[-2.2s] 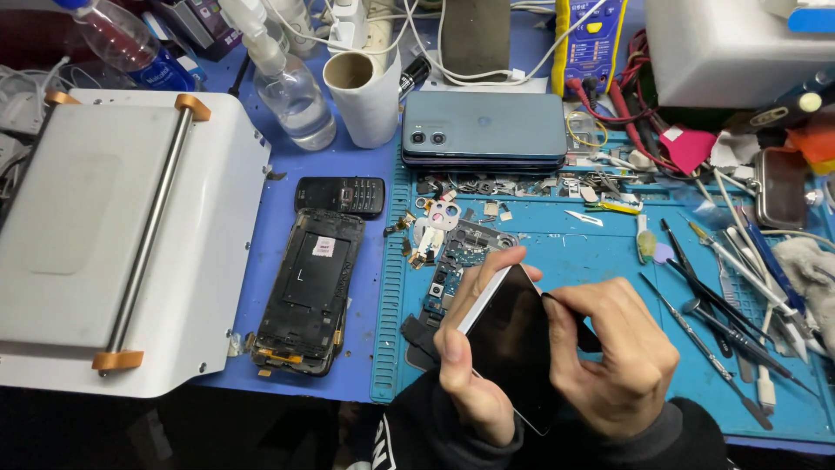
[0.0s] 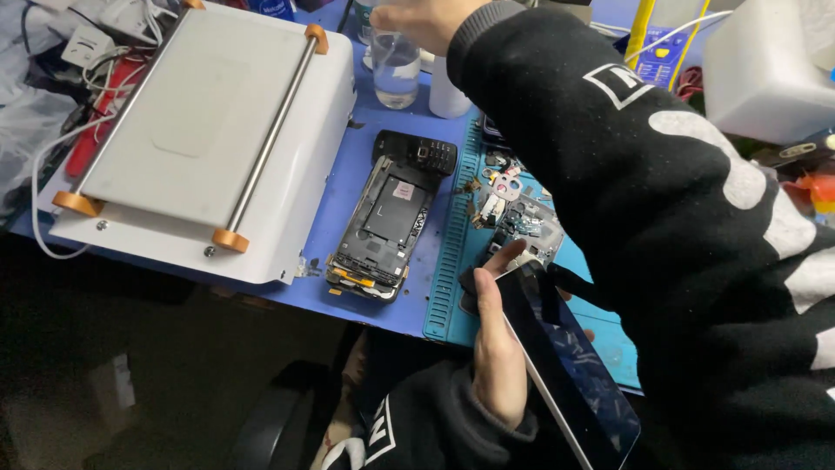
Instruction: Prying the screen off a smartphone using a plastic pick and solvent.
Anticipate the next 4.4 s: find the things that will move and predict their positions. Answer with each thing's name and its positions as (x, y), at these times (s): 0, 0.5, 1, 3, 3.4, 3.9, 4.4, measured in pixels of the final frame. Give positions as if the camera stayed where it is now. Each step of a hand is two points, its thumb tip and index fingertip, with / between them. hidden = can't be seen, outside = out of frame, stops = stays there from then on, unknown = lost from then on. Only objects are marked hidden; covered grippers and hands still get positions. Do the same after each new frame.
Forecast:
white-edged smartphone: (568, 366) (568, 357) (611, 360) (626, 413) (604, 385) (611, 315) (634, 336)
black plastic pick: (574, 283) (598, 281) (647, 302) hidden (654, 329) (644, 269) (637, 282)
clear spray bottle: (395, 63) (521, 194) (740, 424) (416, 49) (425, 91) stops
left hand: (482, 260)/(535, 228) (480, 257)/(541, 237) (551, 257)/(602, 261) (574, 291)/(614, 273) (556, 274)/(599, 271) (610, 270)/(604, 222) (637, 312)/(633, 261)

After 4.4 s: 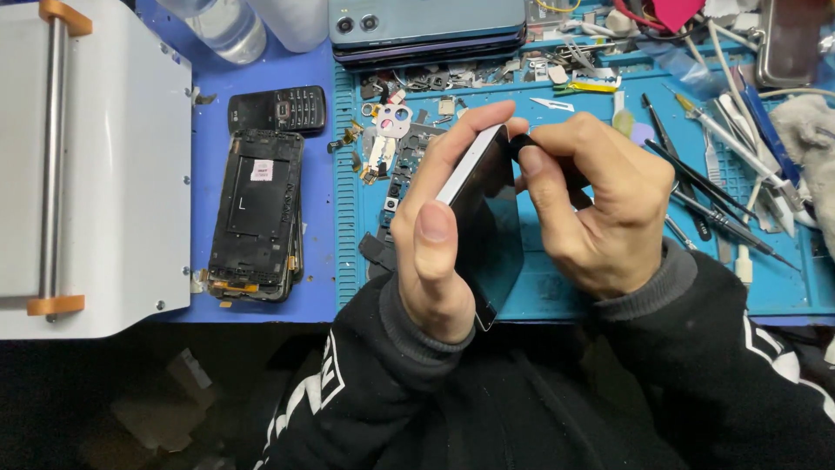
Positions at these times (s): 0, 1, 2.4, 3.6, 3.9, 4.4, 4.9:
white-edged smartphone: (484, 225) (475, 212) (491, 228) (477, 213) (482, 206) (479, 207) (485, 243)
black plastic pick: (524, 148) (516, 181) hidden (526, 229) (532, 230) (588, 234) (655, 238)
left hand: (435, 201)/(491, 125) (428, 223)/(494, 136) (459, 256)/(525, 145) (395, 196)/(482, 149) (418, 189)/(488, 145) (406, 202)/(475, 141) (361, 179)/(440, 127)
right hand: (527, 147)/(528, 144) (521, 169)/(528, 169) (541, 185)/(549, 187) (534, 230)/(532, 223) (545, 238)/(535, 226) (549, 267)/(553, 256) (627, 218)/(615, 211)

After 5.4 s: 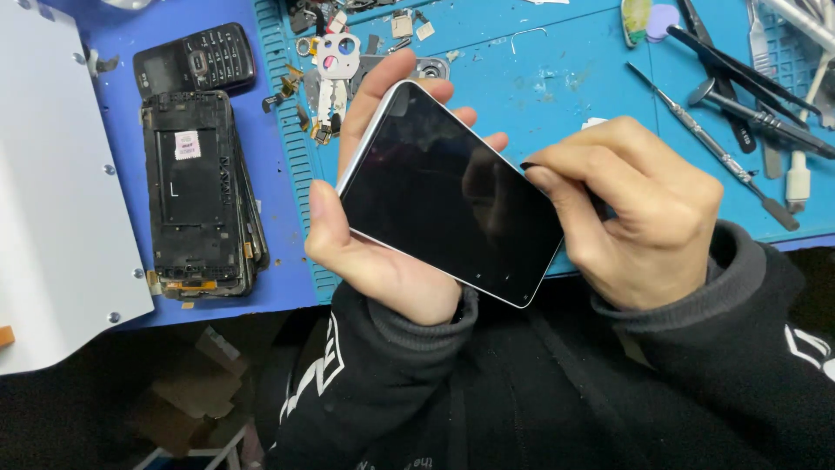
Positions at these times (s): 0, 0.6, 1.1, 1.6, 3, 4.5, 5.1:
white-edged smartphone: (451, 196) (439, 184) (437, 188) (438, 190) (438, 224) (456, 225) (460, 231)
black plastic pick: (555, 183) (527, 172) (532, 186) (536, 187) (540, 184) (502, 104) (498, 120)
left hand: (299, 181)/(400, 86) (309, 190)/(413, 102) (311, 186)/(423, 92) (305, 191)/(446, 95) (327, 227)/(453, 107) (353, 217)/(477, 87) (362, 218)/(473, 103)
right hand: (543, 168)/(546, 156) (527, 163)/(536, 159) (537, 184)/(539, 178) (538, 181)/(545, 186) (534, 174)/(536, 165) (516, 102)/(516, 96) (505, 115)/(509, 108)

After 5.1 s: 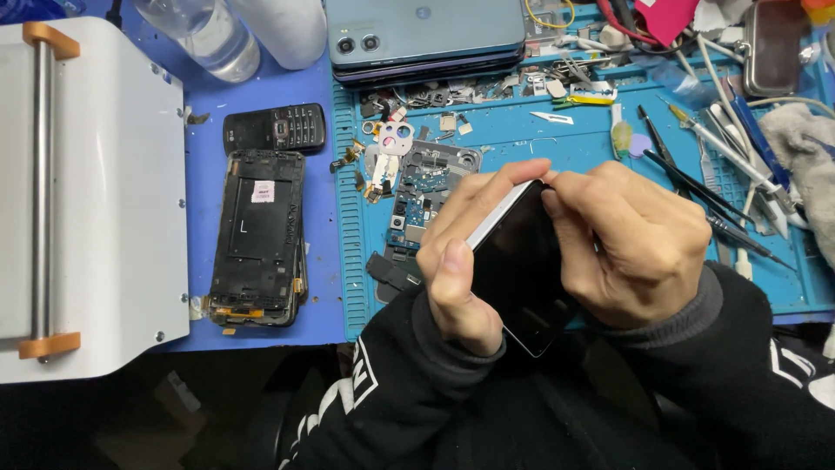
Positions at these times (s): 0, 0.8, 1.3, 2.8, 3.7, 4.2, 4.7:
white-edged smartphone: (522, 266) (497, 244) (498, 242) (498, 248) (493, 247) (496, 246) (507, 251)
black plastic pick: (548, 189) (577, 242) (573, 248) (574, 231) (529, 202) (537, 216) (556, 243)
left hand: (458, 246)/(530, 176) (419, 224)/(496, 165) (428, 223)/(500, 167) (439, 238)/(509, 179) (432, 236)/(502, 174) (440, 234)/(505, 178) (438, 236)/(510, 184)
right hand: (552, 187)/(559, 182) (547, 220)/(557, 213) (548, 227)/(560, 229) (543, 202)/(555, 203) (535, 203)/(537, 197) (542, 218)/(543, 215) (562, 248)/(562, 236)

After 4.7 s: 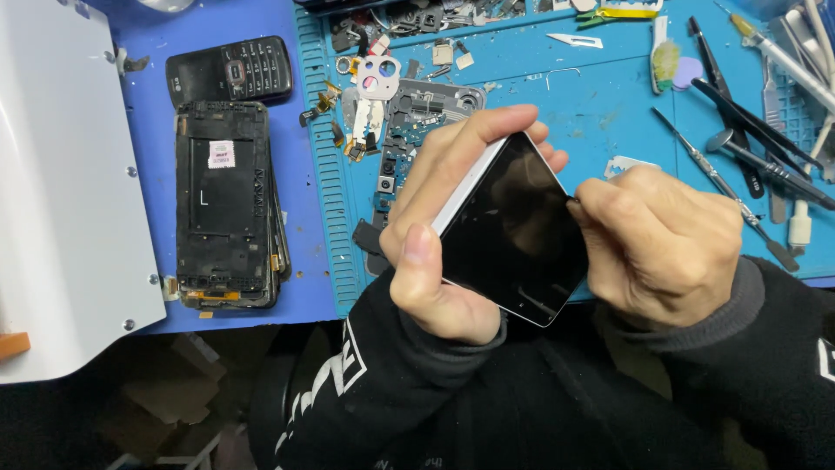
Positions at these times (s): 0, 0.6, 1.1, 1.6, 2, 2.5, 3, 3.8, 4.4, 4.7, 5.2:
white-edged smartphone: (511, 228) (518, 228) (518, 220) (526, 218) (514, 202) (507, 205) (503, 201) (497, 208) (484, 201) (490, 214) (481, 197)
black plastic pick: (573, 200) (583, 213) (592, 231) (603, 242) (615, 240) (602, 242) (597, 241) (594, 244) (584, 242) (571, 225) (578, 231)
left hand: (418, 221)/(518, 131) (429, 221)/(528, 134) (428, 214)/(518, 124) (424, 209)/(508, 118) (395, 178)/(491, 111) (364, 176)/(489, 107) (378, 168)/(486, 108) (380, 163)/(475, 96) (373, 164)/(462, 105) (388, 156)/(484, 110) (363, 174)/(458, 105)
right hand: (580, 204)/(582, 193) (589, 216)/(589, 207) (605, 235)/(601, 223) (614, 252)/(615, 238) (623, 239)/(639, 231) (609, 249)/(619, 243) (606, 244)/(606, 239) (600, 244)/(605, 238) (591, 247)/(593, 242) (581, 230)/(579, 224) (586, 236)/(585, 227)

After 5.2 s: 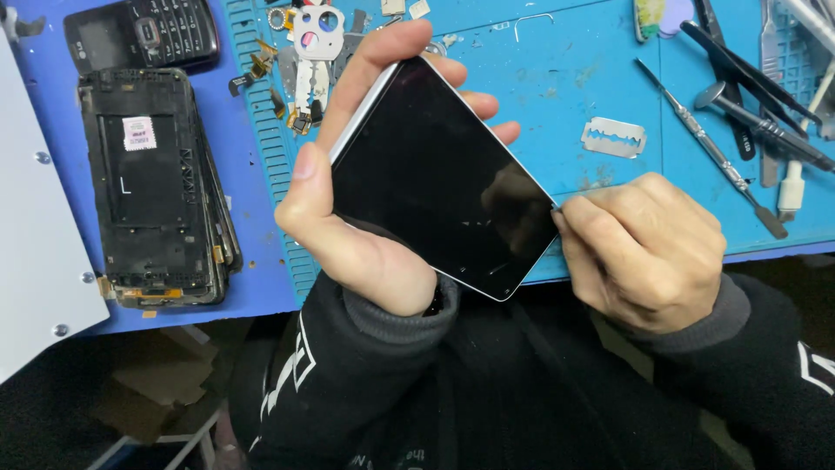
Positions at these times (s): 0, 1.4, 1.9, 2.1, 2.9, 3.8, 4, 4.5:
white-edged smartphone: (442, 180) (421, 185) (420, 194) (424, 191) (447, 190) (436, 201) (428, 202) (431, 209)
black plastic pick: (557, 209) (497, 128) (496, 143) (513, 161) (569, 219) (520, 151) (506, 135) (527, 156)
left hand: (297, 162)/(412, 71) (291, 158)/(440, 71) (300, 171)/(440, 77) (307, 185)/(433, 85) (306, 179)/(424, 86) (309, 175)/(454, 85) (306, 177)/(451, 84) (310, 190)/(452, 92)
right hand: (567, 213)/(565, 204) (512, 134)/(504, 126) (519, 143)/(514, 140) (531, 166)/(524, 154) (578, 225)/(578, 215) (535, 150)/(528, 153) (521, 133)/(518, 137) (537, 159)/(534, 157)

